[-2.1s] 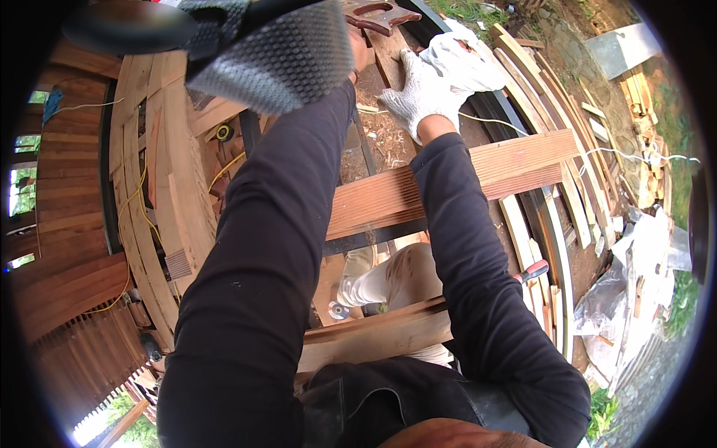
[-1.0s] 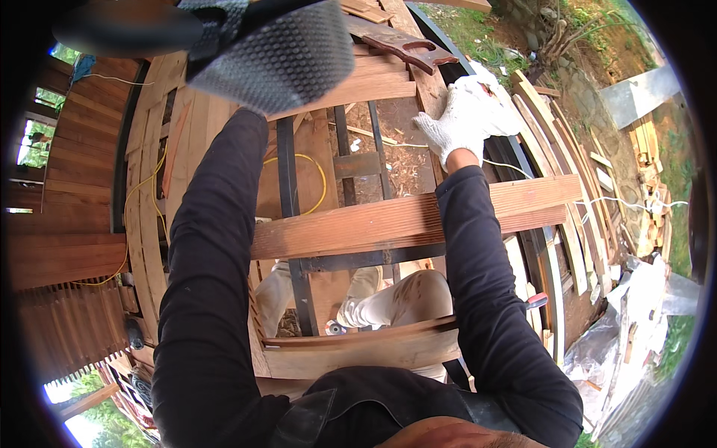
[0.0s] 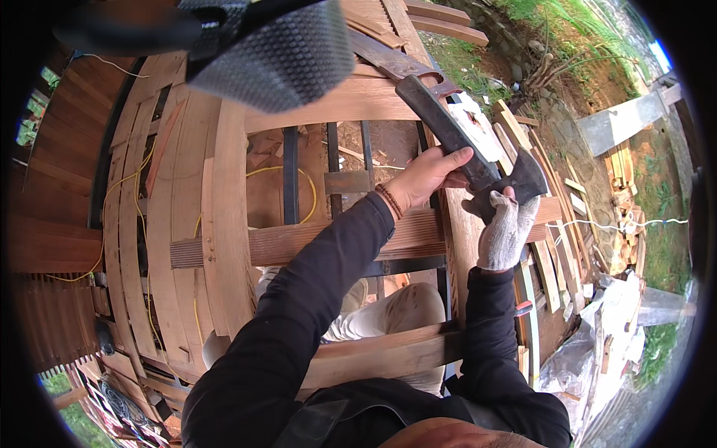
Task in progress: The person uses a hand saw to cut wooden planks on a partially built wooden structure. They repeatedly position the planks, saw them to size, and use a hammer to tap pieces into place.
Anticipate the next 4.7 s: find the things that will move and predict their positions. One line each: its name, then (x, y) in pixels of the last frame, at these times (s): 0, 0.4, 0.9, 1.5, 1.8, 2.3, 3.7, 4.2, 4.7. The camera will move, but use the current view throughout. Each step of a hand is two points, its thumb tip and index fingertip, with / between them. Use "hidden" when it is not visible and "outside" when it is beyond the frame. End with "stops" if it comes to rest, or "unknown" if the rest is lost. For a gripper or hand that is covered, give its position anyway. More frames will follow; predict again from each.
hatchet with black handle: (470, 157) (499, 166) (496, 163) (496, 160) (490, 155) (498, 158) (493, 146) (484, 142) (476, 142)
thin wooden slat: (330, 114) (347, 116) (351, 117) (352, 117) (353, 116) (350, 118) (348, 115) (351, 112) (342, 113)
left hand: (465, 152)/(471, 159) (397, 116)/(392, 104) (404, 122)/(402, 101) (404, 121)/(401, 97) (404, 121)/(401, 98) (401, 120)/(403, 97) (400, 117)/(400, 98) (396, 116)/(401, 100) (332, 106)/(345, 118)
right hand: (497, 199)/(519, 179) (515, 185)/(540, 172) (506, 182)/(538, 167) (505, 180)/(541, 163) (506, 178)/(539, 157) (506, 179)/(540, 161) (511, 167)/(538, 157) (504, 173)/(515, 168) (501, 167)/(502, 168)

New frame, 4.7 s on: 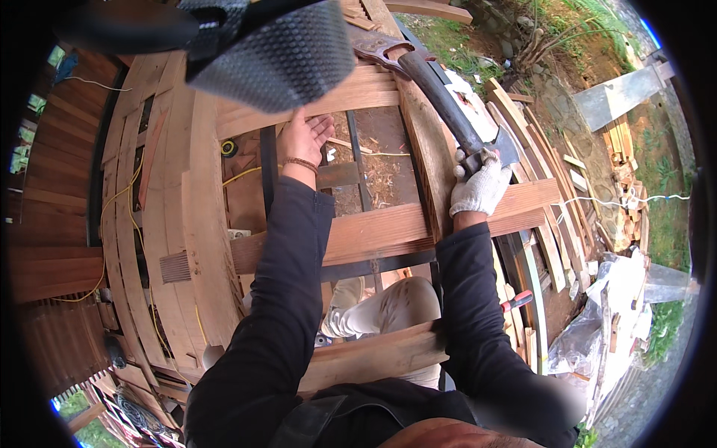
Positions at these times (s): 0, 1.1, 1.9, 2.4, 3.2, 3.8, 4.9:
hatchet with black handle: (462, 125) (464, 134) (459, 125) (460, 123) (450, 119) (404, 157) (451, 250)
left hand: (305, 102)/(321, 113) (294, 102)/(298, 103) (289, 95)/(290, 92) (298, 98)/(295, 97) (327, 124)/(333, 123) (296, 354)/(292, 342) (312, 335)/(296, 322)
right hand: (491, 151)/(492, 152) (491, 160)/(491, 158) (492, 153)/(491, 151) (496, 153)/(491, 153) (485, 146)/(486, 146) (456, 169)/(464, 157) (491, 263)/(492, 259)

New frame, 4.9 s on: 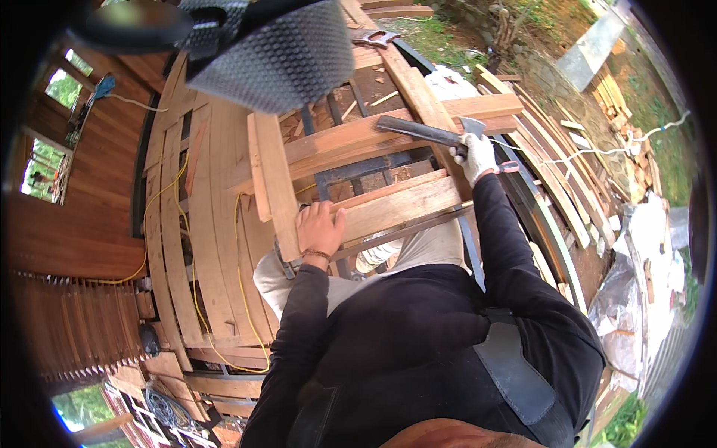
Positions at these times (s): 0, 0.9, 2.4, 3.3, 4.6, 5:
hatchet with black handle: (435, 134) (507, 193) (481, 181) (480, 157) (351, 179) (361, 177)
left hand: (342, 211)/(330, 206) (392, 195)/(379, 192) (391, 200)/(382, 191) (385, 257)/(381, 238) stops
right hand: (466, 136)/(467, 136) (527, 214)/(525, 214) (502, 191)/(500, 191) (503, 181)/(510, 159) (382, 208)/(361, 197) (385, 199)/(365, 186)

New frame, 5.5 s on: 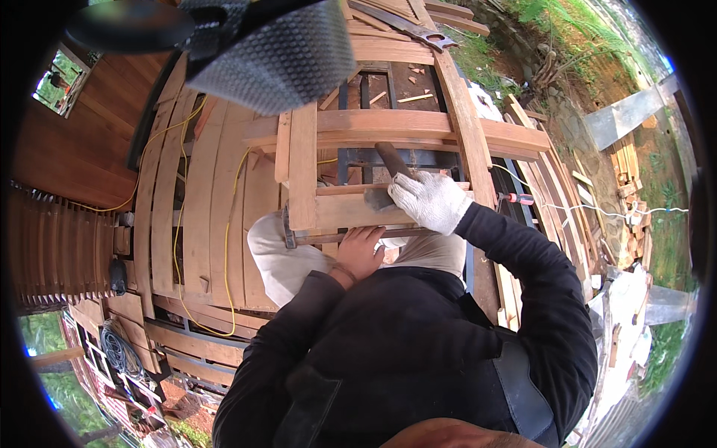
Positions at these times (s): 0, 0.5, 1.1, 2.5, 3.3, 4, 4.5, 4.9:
hatchet with black handle: (392, 168) (417, 169) (528, 183) (532, 190) (545, 177) (363, 205) (298, 202) (239, 253)
left hand: (383, 247)/(383, 227) (381, 249)/(381, 229) (376, 248)/(379, 228) (375, 247)/(378, 230) (380, 247)/(381, 230) (322, 242)/(302, 212) (294, 263)/(276, 252) (254, 270)/(246, 275)
right hand: (412, 206)/(396, 187) (438, 202)/(424, 182) (539, 182)/(549, 179) (548, 198)/(548, 200) (561, 201)/(558, 198) (396, 172)/(392, 161) (373, 171)/(369, 156) (373, 196)/(379, 181)

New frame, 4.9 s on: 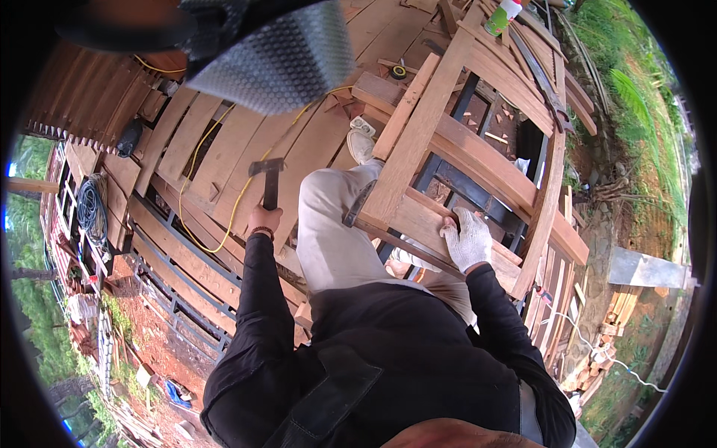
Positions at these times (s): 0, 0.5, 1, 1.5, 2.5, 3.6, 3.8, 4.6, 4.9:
hatchet with black handle: (270, 185) (302, 178) (312, 160) stops
thin wooden slat: hidden hidden (533, 76) (533, 76) (525, 110) (517, 113) (515, 111) (511, 110) (505, 97)
left hand: (278, 211)/(266, 211) (297, 195)/(291, 194) (325, 121)/(323, 112) (479, 149)/(466, 142) (474, 149)/(464, 143) (497, 109)/(506, 99) (496, 108)/(504, 97) (495, 104)/(503, 92) (450, 65)/(457, 49)
right hand: (445, 223)/(457, 213) (444, 229)/(455, 220) (442, 227)/(454, 222) (508, 137)/(514, 130) (526, 133)/(530, 120) (525, 134)/(531, 119) (525, 132)/(532, 118) (527, 134)/(541, 123) (531, 139)/(548, 126)

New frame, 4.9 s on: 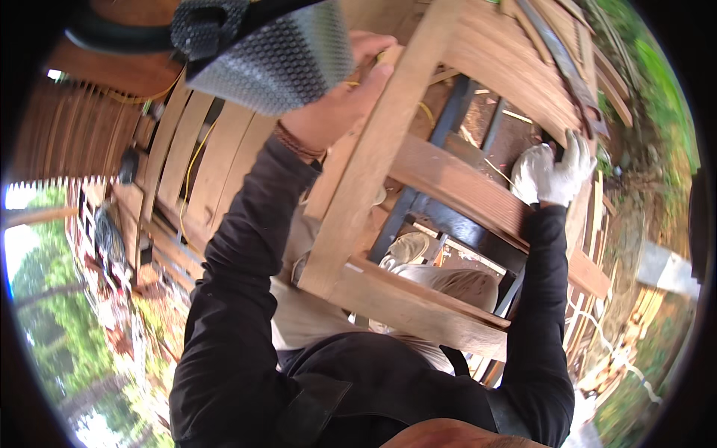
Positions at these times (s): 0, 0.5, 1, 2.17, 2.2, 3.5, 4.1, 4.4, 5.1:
hatchet with black handle: (279, 191) (279, 191) (284, 190) (479, 399) (493, 404) (554, 239) (554, 241) (553, 240) (556, 221)
left hand: (383, 70)/(391, 38) (277, 230)/(267, 222) (283, 220)/(274, 213) (350, 355)/(355, 333) (367, 365)/(375, 344) (430, 307)/(429, 289) (429, 305)/(422, 288) (427, 304)/(423, 288) (427, 300)/(422, 280)
right hand: (545, 146)/(568, 127) (483, 186)/(489, 164) (467, 204)/(485, 177) (355, 361)/(353, 315) (367, 365)/(355, 323) (589, 207)/(583, 196) (593, 212)/(587, 198) (594, 212)/(587, 200) (581, 195)/(575, 188)

